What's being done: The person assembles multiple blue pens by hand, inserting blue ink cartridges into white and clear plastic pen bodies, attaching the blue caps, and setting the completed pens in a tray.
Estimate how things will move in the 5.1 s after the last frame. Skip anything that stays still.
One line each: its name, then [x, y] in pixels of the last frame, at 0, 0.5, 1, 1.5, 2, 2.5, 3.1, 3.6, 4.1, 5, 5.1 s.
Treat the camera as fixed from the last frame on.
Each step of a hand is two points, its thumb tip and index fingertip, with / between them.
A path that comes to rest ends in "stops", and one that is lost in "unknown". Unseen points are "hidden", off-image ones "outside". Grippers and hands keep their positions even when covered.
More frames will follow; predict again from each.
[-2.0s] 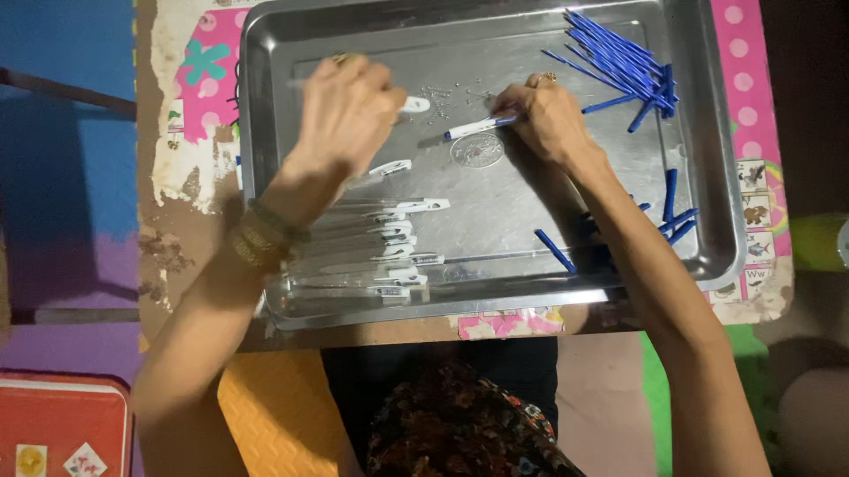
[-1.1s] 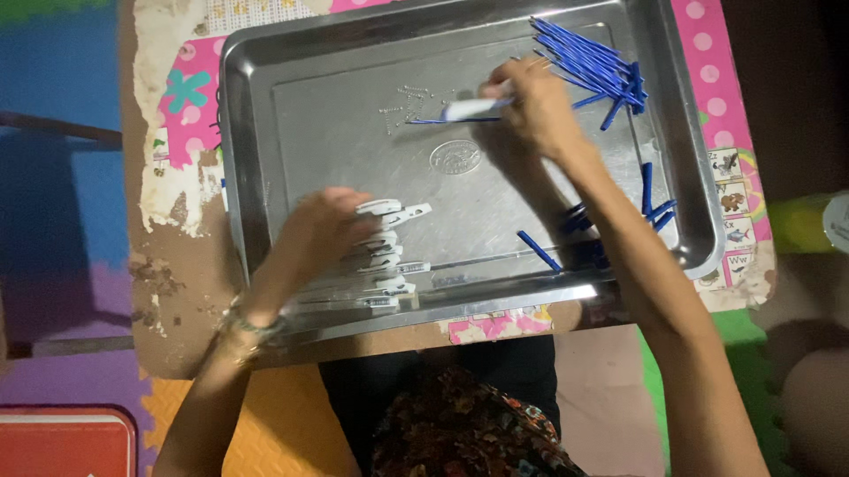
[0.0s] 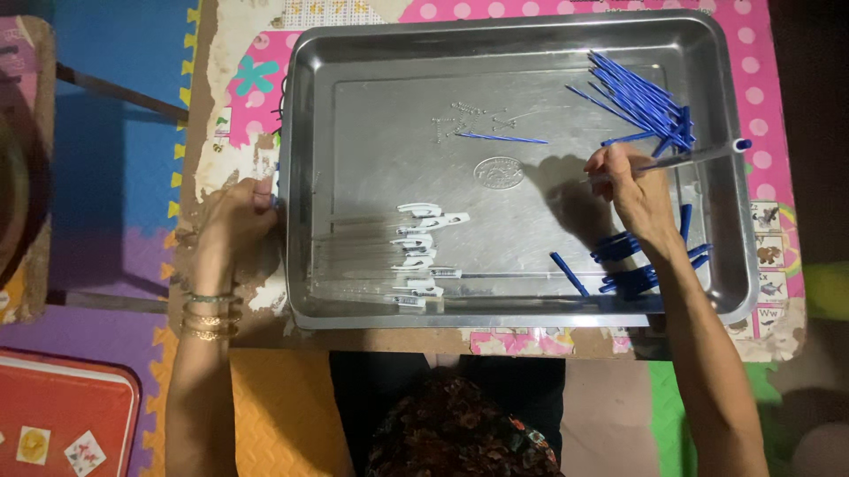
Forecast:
blue and white retractable pen: [661, 164] [622, 200] [576, 201] [572, 195] [578, 202] [656, 95] [632, 104] [646, 97] [535, 155] [508, 175] [514, 178]
clear pen with white clip: [275, 212] [329, 169] [459, 200] [462, 203] [464, 206] [450, 213] [439, 113] [419, 65] [377, 184] hidden hidden
thin blue ink cartridge: hidden hidden hidden hidden hidden hidden [495, 136] [521, 118] [518, 171] hidden hidden
blue pen plunger: hidden hidden hidden hidden hidden [575, 129] [593, 134] hidden hidden hidden hidden
left hand: [285, 216]/[271, 203] [340, 190]/[329, 154] [461, 209]/[470, 180] [474, 211]/[478, 176] [467, 217]/[477, 190] [468, 214]/[477, 201] [457, 142]/[445, 142] [445, 76]/[442, 90] [389, 179]/[393, 169] [477, 175]/[481, 171] [478, 171]/[475, 173]
right hand: [609, 143]/[585, 171] [528, 190]/[536, 178] [490, 192]/[496, 187] [483, 188]/[489, 188] [497, 187]/[495, 187] [608, 100]/[586, 126] [619, 107]/[604, 111] [642, 117]/[645, 135] [542, 157]/[547, 138] [518, 188]/[515, 184] [530, 186]/[526, 182]

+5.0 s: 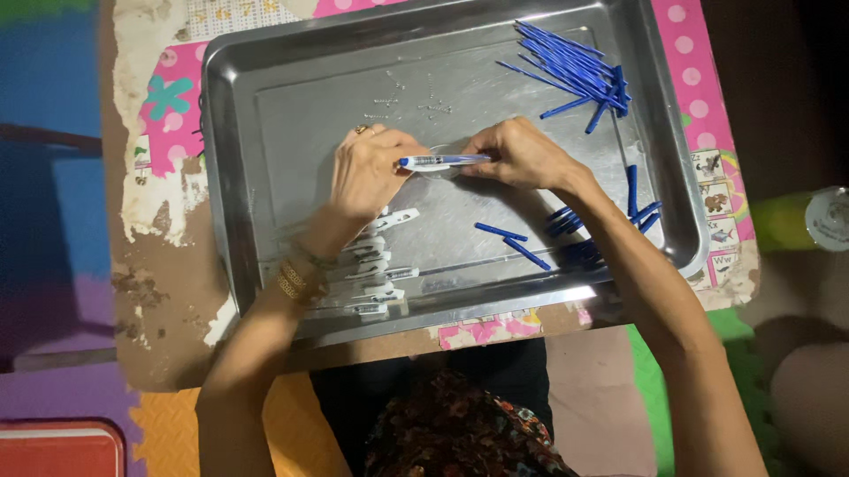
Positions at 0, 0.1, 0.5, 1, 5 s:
blue and white retractable pen: [454, 160] [460, 163] [575, 56] [542, 118] [582, 121]
left hand: [423, 165]/[427, 160] [423, 160]/[422, 163] [407, 123]/[388, 86] [440, 150]/[433, 105] unknown
right hand: [466, 172]/[463, 169] [478, 169]/[474, 165] [584, 78]/[588, 68] [561, 129]/[561, 112] [566, 148]/[566, 167]

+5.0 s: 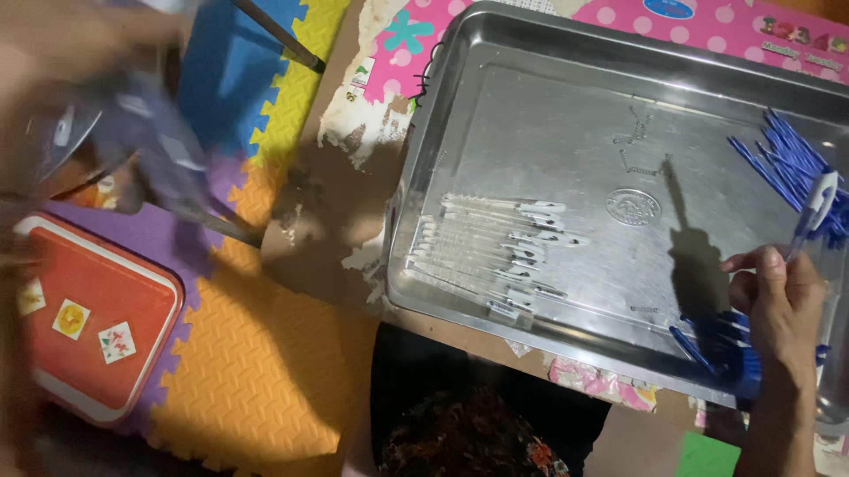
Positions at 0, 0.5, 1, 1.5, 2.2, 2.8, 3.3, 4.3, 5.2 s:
blue and white retractable pen: [803, 232] [783, 235] [782, 235] [799, 233] [751, 261] [748, 266] [688, 311] outside outside
clear pen with white clip: hidden hidden hidden [357, 97] [609, 205] [634, 230] [600, 240] [598, 198] [694, 176]
blue pen plunger: hidden hidden hidden hidden hidden hidden hidden [780, 217] [815, 286]
right hand: [770, 249]/[751, 265] [755, 252]/[717, 272] [757, 260]/[710, 276] [769, 256]/[730, 273] [639, 232]/[653, 224] [658, 226]/[664, 227] [678, 238]/[664, 248] [839, 203]/[804, 214] [844, 275]/[821, 290]

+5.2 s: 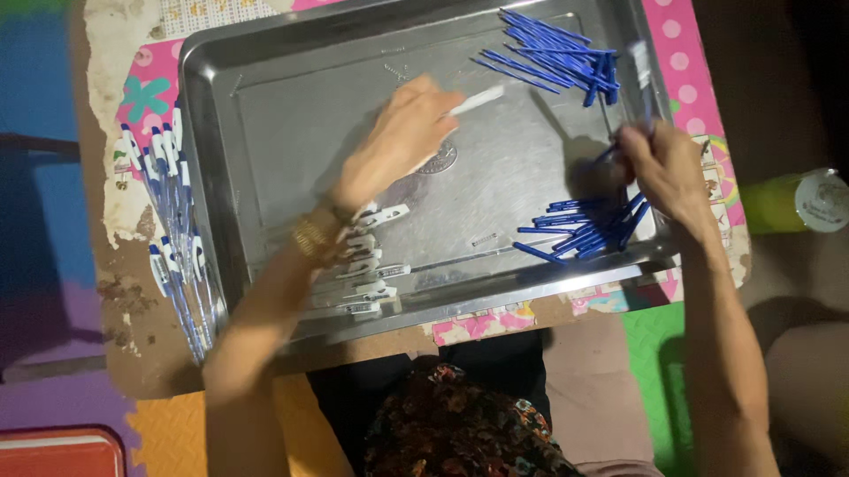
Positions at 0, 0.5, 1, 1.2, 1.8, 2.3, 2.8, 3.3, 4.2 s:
blue and white retractable pen: [647, 106] [614, 116] [489, 206] [463, 230] [510, 113] [511, 144] [487, 156] [486, 161] [477, 168]
clear pen with white clip: [444, 115] [381, 82] [308, 194] [309, 208] [309, 205] [309, 205] hidden hidden hidden
clear pen with white clip: hidden hidden hidden hidden [155, 177] [137, 173] [284, 175] [365, 187] [377, 199]
blue pen plunger: [610, 151] [586, 183] stops
left hand: [456, 123]/[463, 113] [402, 103]/[390, 113] [333, 193]/[322, 180] [331, 206]/[328, 187] [176, 189]/[160, 184] [149, 188]/[135, 177] [284, 191]/[284, 160] [358, 186]/[378, 166] [377, 208]/[394, 173]
right hand: [625, 131]/[619, 151] [598, 138]/[593, 145] [497, 220]/[507, 213] [480, 251]/[481, 232] [493, 130]/[475, 153] [477, 154]/[467, 179] [406, 191]/[418, 175] [407, 171]/[425, 163] [395, 180]/[409, 172]

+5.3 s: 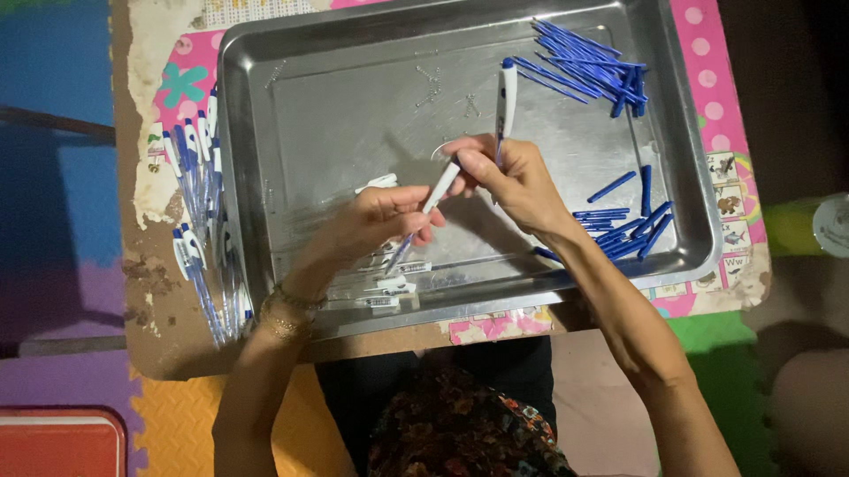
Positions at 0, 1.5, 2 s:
blue and white retractable pen: [501, 136] [528, 115] [570, 101]
clear pen with white clip: [424, 215] [418, 114] [361, 80]
thin blue ink cartridge: hidden [492, 143] [507, 124]
left hand: [424, 216]/[443, 189] [442, 132]/[432, 146] [406, 97]/[390, 110]
right hand: [459, 152]/[444, 151] [501, 134]/[483, 131] [545, 121]/[542, 118]

